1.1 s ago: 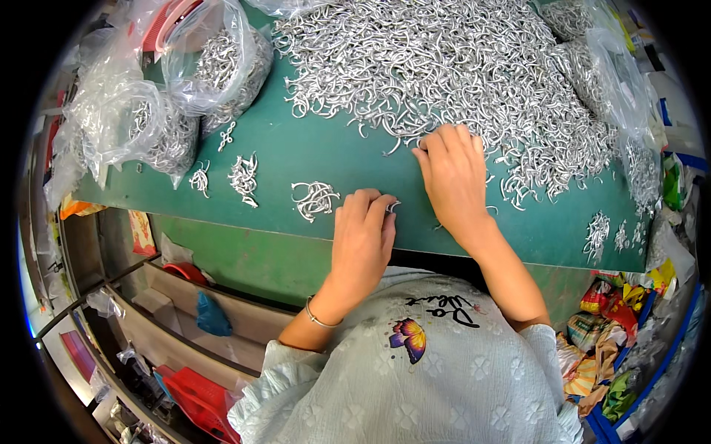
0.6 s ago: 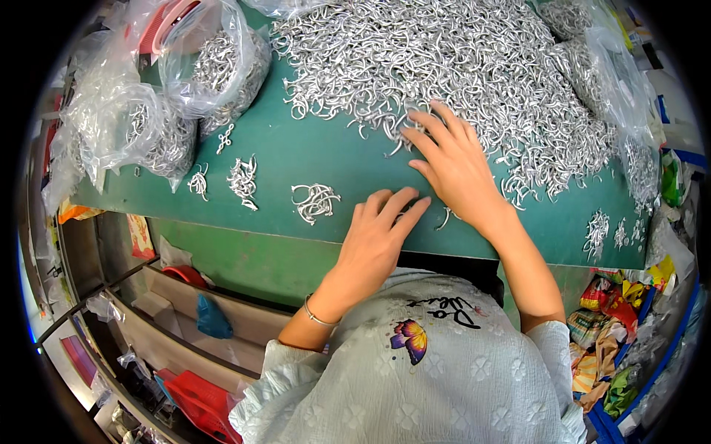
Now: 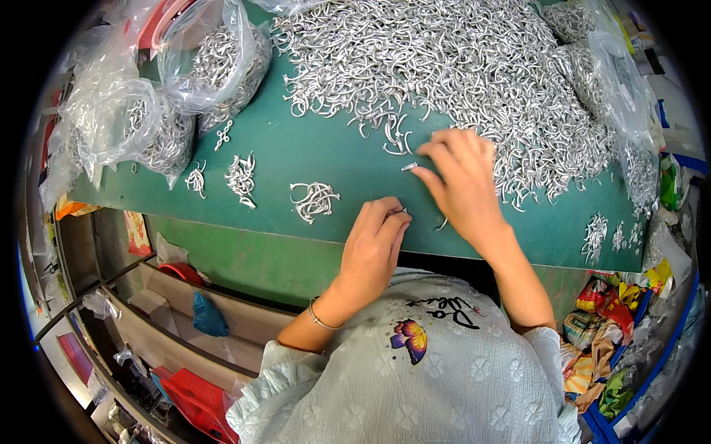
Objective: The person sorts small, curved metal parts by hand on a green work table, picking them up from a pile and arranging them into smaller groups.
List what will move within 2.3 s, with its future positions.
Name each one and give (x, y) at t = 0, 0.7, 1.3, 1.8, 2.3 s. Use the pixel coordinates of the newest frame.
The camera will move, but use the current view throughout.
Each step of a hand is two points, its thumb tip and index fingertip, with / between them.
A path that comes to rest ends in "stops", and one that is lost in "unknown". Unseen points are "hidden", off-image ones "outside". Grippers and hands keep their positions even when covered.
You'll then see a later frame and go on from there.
left hand: (405, 230)/(406, 216) (404, 230)/(411, 212) (404, 228)/(418, 203) (407, 230)/(410, 211) (412, 229)/(417, 203)
right hand: (425, 173)/(430, 156) (421, 156)/(429, 151) (432, 165)/(410, 150) (450, 136)/(452, 123) (401, 150)/(406, 144)

